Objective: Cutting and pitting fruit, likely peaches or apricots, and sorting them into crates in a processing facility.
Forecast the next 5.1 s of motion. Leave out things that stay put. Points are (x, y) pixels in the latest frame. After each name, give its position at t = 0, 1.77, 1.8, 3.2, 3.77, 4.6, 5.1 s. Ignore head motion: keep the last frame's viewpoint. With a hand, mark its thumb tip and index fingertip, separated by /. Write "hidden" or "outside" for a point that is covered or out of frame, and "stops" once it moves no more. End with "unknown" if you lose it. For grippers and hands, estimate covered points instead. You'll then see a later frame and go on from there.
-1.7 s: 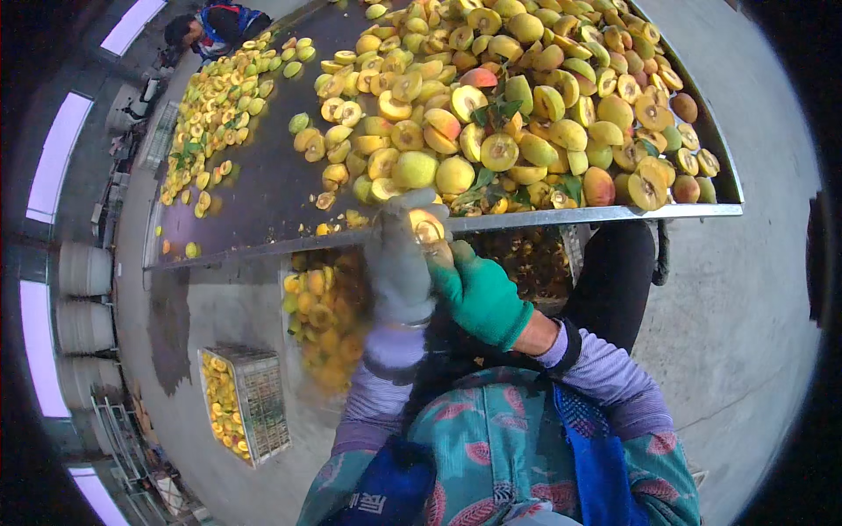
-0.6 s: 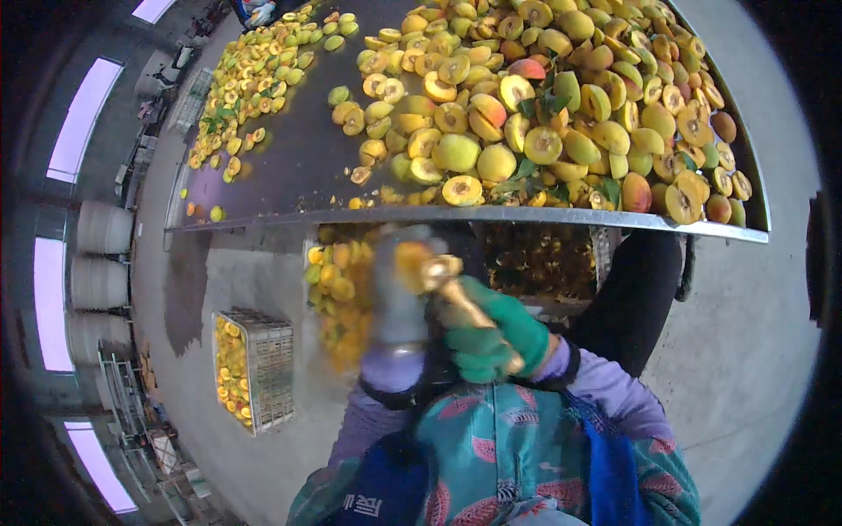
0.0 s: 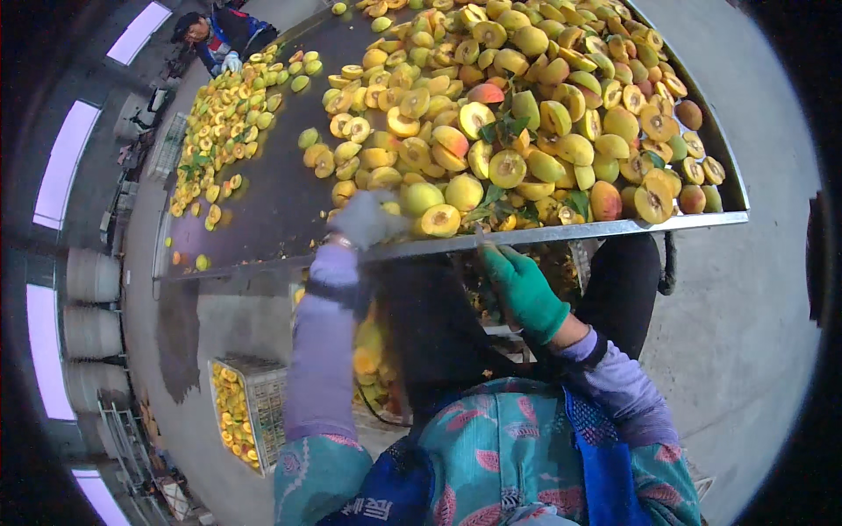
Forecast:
wooden-handled pitting knife: (487, 256) (521, 295) (517, 291) (457, 294) (460, 302) (455, 232) (587, 206)
yellow peach half: (441, 221) (441, 221) (441, 221) (453, 264) (448, 258) hidden hidden
yellow-green peach half: (422, 200) (422, 200) (422, 200) (422, 200) (422, 200) (481, 211) (524, 207)
left hand: (406, 218)/(394, 207) (401, 247)/(393, 234) (419, 231)/(411, 216) (449, 244)/(465, 245) (441, 249)/(459, 256) (437, 223)/(444, 201) (535, 215)/(528, 180)
right hand: (481, 254)/(474, 259) (515, 270)/(492, 283) (508, 271)/(490, 282) (462, 282)/(461, 315) (459, 276)/(453, 311) (452, 235)/(458, 240) (574, 217)/(568, 211)

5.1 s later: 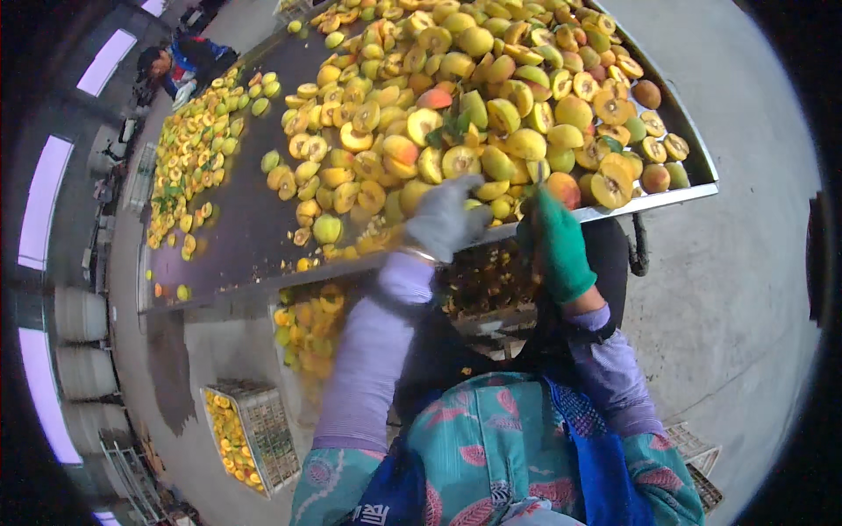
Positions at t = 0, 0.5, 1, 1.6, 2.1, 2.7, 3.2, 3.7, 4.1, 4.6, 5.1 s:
wooden-handled pitting knife: (539, 197) (451, 247) (441, 262) (444, 303) (412, 313) (475, 277) (406, 271) (415, 300) (427, 307) (409, 310) (465, 290)
yellow-green peach half: (474, 208) (426, 229) (428, 246) (426, 247) (397, 267) hidden hidden hidden hidden hidden hidden
yellow peach half: hidden hidden hidden hidden hidden (336, 221) (389, 252) (402, 250) (422, 252) (396, 258) hidden
left hand: (489, 214)/(478, 180) (432, 233)/(424, 203) (394, 223)/(420, 218) (412, 229)/(421, 222) (363, 267)/(384, 256) (343, 226)/(341, 211) (366, 241)/(385, 231) (388, 232)/(400, 228) (406, 239)/(409, 220) (383, 250)/(399, 236) (316, 218)/(314, 202)
right hand: (526, 211)/(521, 205) (446, 261)/(454, 253) (436, 271)/(441, 265) (429, 267)/(423, 297) (414, 284)/(412, 320) (456, 253)/(442, 266) (403, 278)/(413, 276) (406, 293)/(400, 300) (415, 269)/(411, 305) (399, 274)/(393, 308) (454, 259)/(441, 281)

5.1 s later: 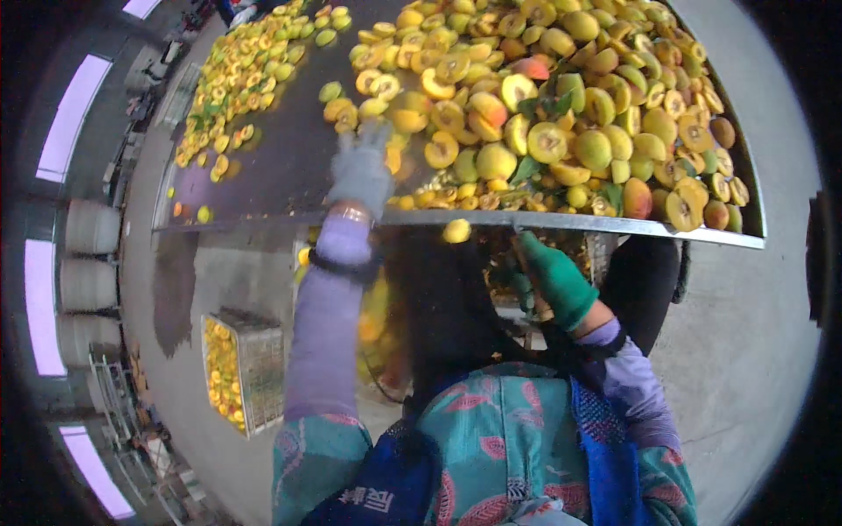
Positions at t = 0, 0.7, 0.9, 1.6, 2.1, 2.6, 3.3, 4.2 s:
wooden-handled pitting knife: (529, 272) (483, 244) (484, 242) (482, 229) (500, 272) (525, 291) (497, 188) (485, 246)
yellow peach half: (388, 158) (473, 220) (481, 216) (485, 199) (491, 216) hidden hidden hidden
yellow peach half: hidden (372, 157) (372, 157) (372, 157) (372, 157) (411, 166) (472, 183) (476, 221)
left hand: (380, 159)/(380, 141) (460, 196)/(474, 196) (462, 186)/(481, 193) (476, 187)/(483, 178) (484, 199)/(486, 189) (365, 164)/(347, 151) (447, 209)/(455, 181) (473, 210)/(458, 181)
right hand: (526, 237)/(505, 257) (480, 252)/(487, 254) (478, 252)/(484, 254) (468, 245)/(466, 238) (496, 231)/(488, 272) (524, 261)/(503, 276) (475, 194)/(481, 200) (483, 255)/(490, 245)

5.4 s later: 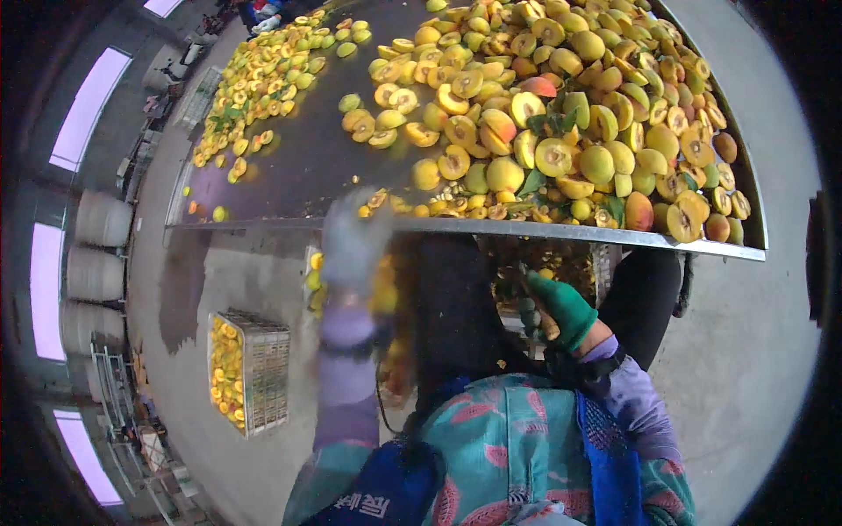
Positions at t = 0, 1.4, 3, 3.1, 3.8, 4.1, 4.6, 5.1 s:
wooden-handled pitting knife: (537, 305) (481, 247) (533, 299) (532, 302) (486, 228) (505, 231) (489, 253) (501, 289)
yellow peach half: (426, 174) (476, 224) hidden hidden hidden hidden hidden hidden
yellow peach half: hidden (457, 168) (457, 168) (457, 168) (473, 213) (469, 225) (483, 231) (498, 228)
left hand: (390, 214)/(366, 195) (452, 199)/(477, 206) (401, 243)/(390, 227) (407, 230)/(391, 210) (474, 199)/(477, 171) (478, 229)/(478, 203) (466, 204)/(477, 206) (498, 199)/(509, 216)
right hand: (526, 276)/(509, 284) (472, 264)/(473, 251) (533, 256)/(514, 273) (532, 256)/(513, 275) (486, 234)/(482, 233) (499, 240)/(504, 232) (484, 263)/(482, 258) (502, 242)/(483, 278)

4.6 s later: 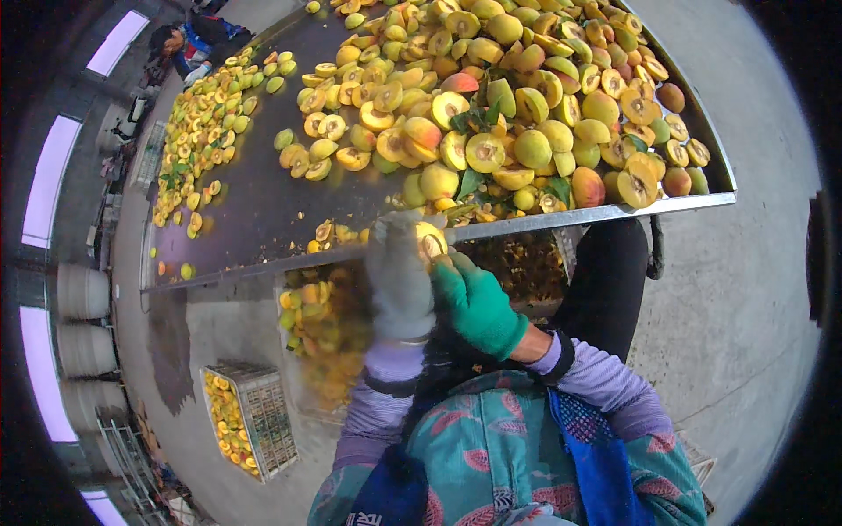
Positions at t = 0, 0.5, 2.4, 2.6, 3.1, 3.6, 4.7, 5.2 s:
wooden-handled pitting knife: (441, 263) (457, 298) (448, 249) (444, 258) (468, 294) (489, 294) (442, 251) (448, 253)
yellow peach half: (414, 189) (414, 189) (426, 239) (427, 241) (461, 237) hidden hidden hidden
green-skinned peach half: hidden hidden (382, 201) (382, 201) (382, 201) (382, 201) (410, 239) (433, 245)
left hand: (406, 220)/(419, 219) (436, 210)/(452, 223) (413, 219)/(416, 196) (423, 227)/(426, 206) (448, 210)/(468, 209) (362, 234)/(345, 225) (385, 218)/(409, 206) (435, 227)/(436, 219)
right hand: (436, 275)/(435, 268) (451, 251)/(437, 290) (448, 260)/(447, 259) (444, 266)/(444, 266) (458, 251)/(452, 291) (483, 254)/(472, 282) (437, 265)/(444, 254) (439, 269)/(440, 275)

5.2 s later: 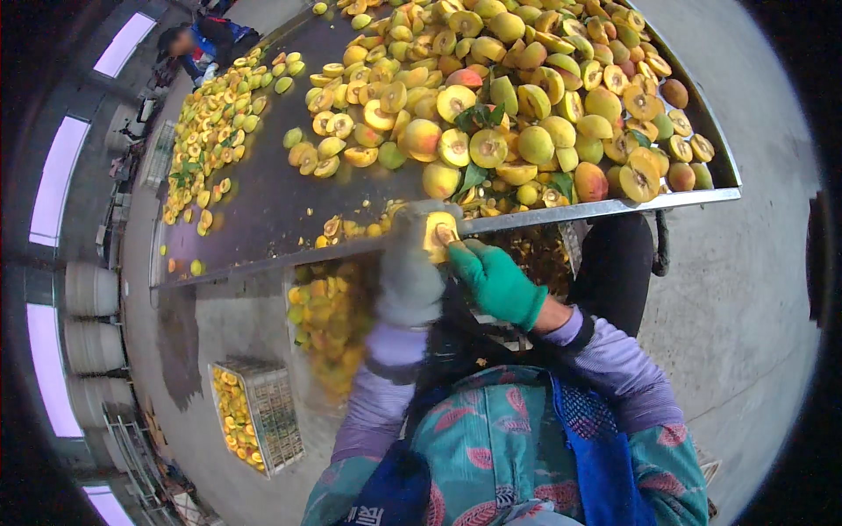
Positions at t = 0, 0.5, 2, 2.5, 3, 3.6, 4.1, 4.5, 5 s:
wooden-handled pitting knife: (454, 245) (441, 281) hidden (461, 264) (439, 277) (501, 245) (442, 233) (439, 237) (438, 249)
green-skinned peach half: (439, 235) (420, 218) hidden hidden hidden hidden hidden hidden hidden
yellow peach half: hidden hidden (448, 198) (456, 205) (420, 229) hidden hidden hidden hidden
yellow peach half: (441, 180) (441, 180) (441, 180) (441, 180) (441, 180) (446, 167) (418, 214) (423, 220) (433, 221)
left hand: (441, 218)/(442, 211) (406, 194)/(423, 199) (440, 178)/(448, 180) (452, 198)/(452, 192) (392, 211)/(420, 208) (447, 182)/(429, 159) (401, 206)/(412, 186) (411, 209)/(417, 197) (409, 202)/(419, 198)
right hand: (444, 259)/(446, 266) (435, 235)/(417, 265) (448, 235)/(443, 224) (455, 227)/(453, 264) (425, 243)/(422, 280) (491, 228)/(478, 248) (441, 244)/(457, 241) (431, 250)/(451, 244) (431, 257)/(449, 245)

